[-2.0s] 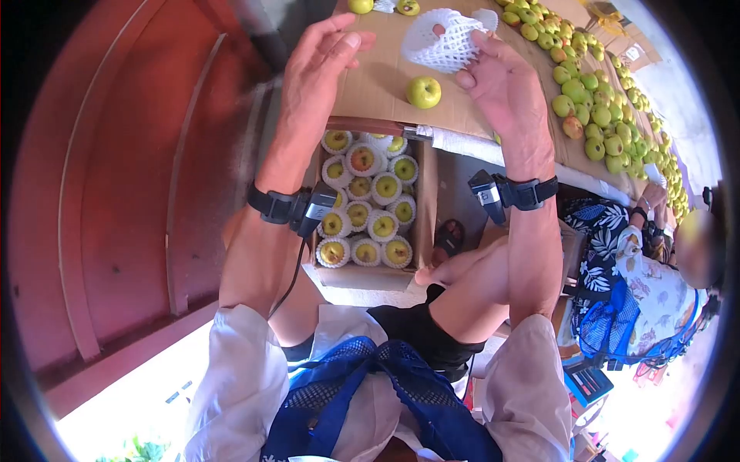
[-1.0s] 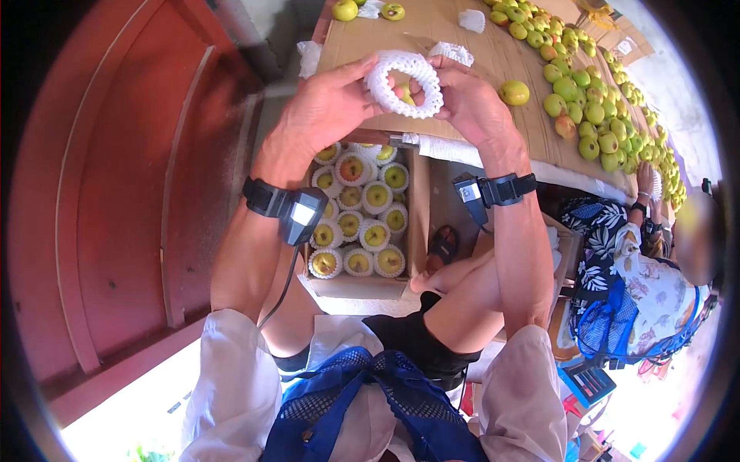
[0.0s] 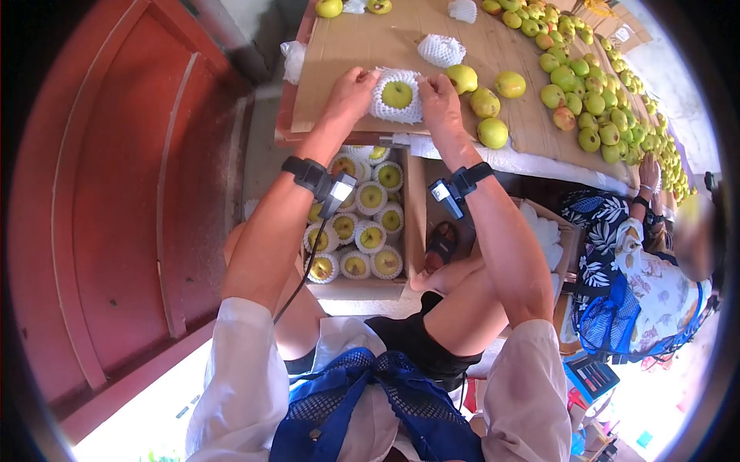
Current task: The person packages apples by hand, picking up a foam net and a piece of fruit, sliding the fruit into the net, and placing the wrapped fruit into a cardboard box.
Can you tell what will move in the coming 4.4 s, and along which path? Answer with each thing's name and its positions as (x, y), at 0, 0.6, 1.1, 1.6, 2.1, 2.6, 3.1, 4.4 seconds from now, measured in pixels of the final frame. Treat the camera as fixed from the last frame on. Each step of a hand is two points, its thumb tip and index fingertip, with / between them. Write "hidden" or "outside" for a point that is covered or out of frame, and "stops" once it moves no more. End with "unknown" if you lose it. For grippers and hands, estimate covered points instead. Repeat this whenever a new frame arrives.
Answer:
white foam net sleeve: (397, 96) (383, 97) (366, 106) (362, 116) (355, 151) (350, 181) (345, 207) (339, 212)
green apple: (397, 95) (381, 94) (362, 101) (361, 109) (357, 146) (354, 177) (352, 202) (338, 212)
left hand: (380, 69)/(377, 80) (351, 71)/(352, 80) (328, 79)/(331, 91) (323, 91)/(340, 85) (304, 89)/(335, 86) (318, 128)/(333, 127) (280, 145)/(277, 137) (256, 108)/(262, 102)
right hand: (417, 80)/(422, 86) (408, 72)/(410, 77) (392, 75)/(396, 80) (392, 86)/(401, 74) (370, 96)/(370, 77) (328, 179)/(342, 122) (350, 220)/(349, 183) (454, 48)/(457, 42)

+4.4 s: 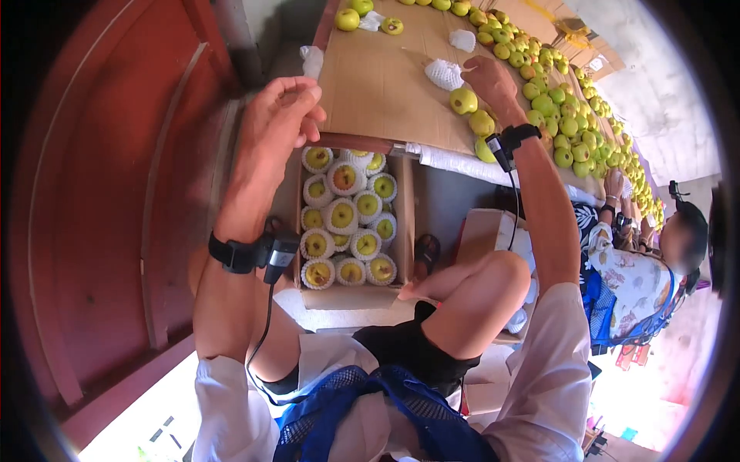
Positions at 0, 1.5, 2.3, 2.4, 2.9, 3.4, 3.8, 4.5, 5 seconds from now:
white foam net sleeve: (445, 74) (368, 97) (356, 102) (363, 106) (381, 115) (394, 139) (373, 113) (342, 81) (342, 77)
green apple: (464, 100) (464, 100) (464, 100) (464, 100) (464, 100) (464, 100) (465, 101) (409, 102) (395, 109)
left hand: (317, 89)/(315, 88) (353, 100)/(341, 90) (337, 99)/(331, 83) (341, 102)/(338, 85) (368, 88)/(366, 82) (402, 118)/(408, 127) (373, 91)/(388, 96) (318, 62)/(338, 60) (329, 62)/(341, 61)
right hand: (465, 73)/(466, 68) (398, 109)/(383, 107) (399, 139)/(374, 107) (396, 137)/(370, 114) (405, 134)/(391, 127) (429, 123)/(402, 118) (476, 88)/(479, 87) (408, 116)/(414, 84) (398, 127)/(403, 92)

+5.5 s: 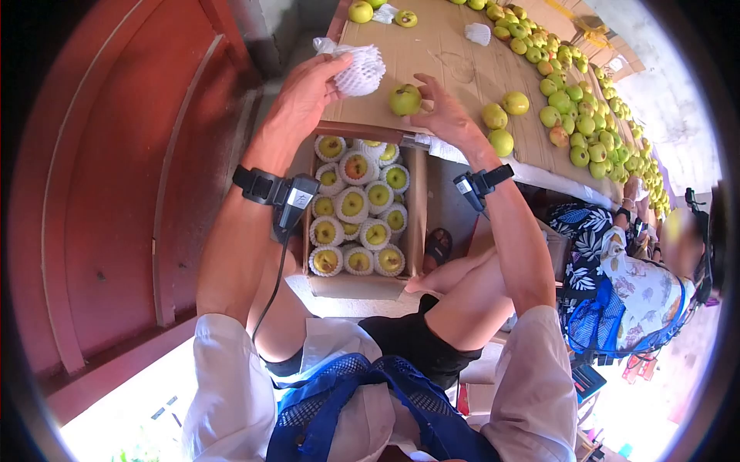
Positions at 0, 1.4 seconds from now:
white foam net sleeve: (358, 70) (408, 91)
left hand: (345, 57)/(355, 58) (369, 53)/(385, 52)
right hand: (409, 116)/(417, 80) (450, 83)/(434, 70)

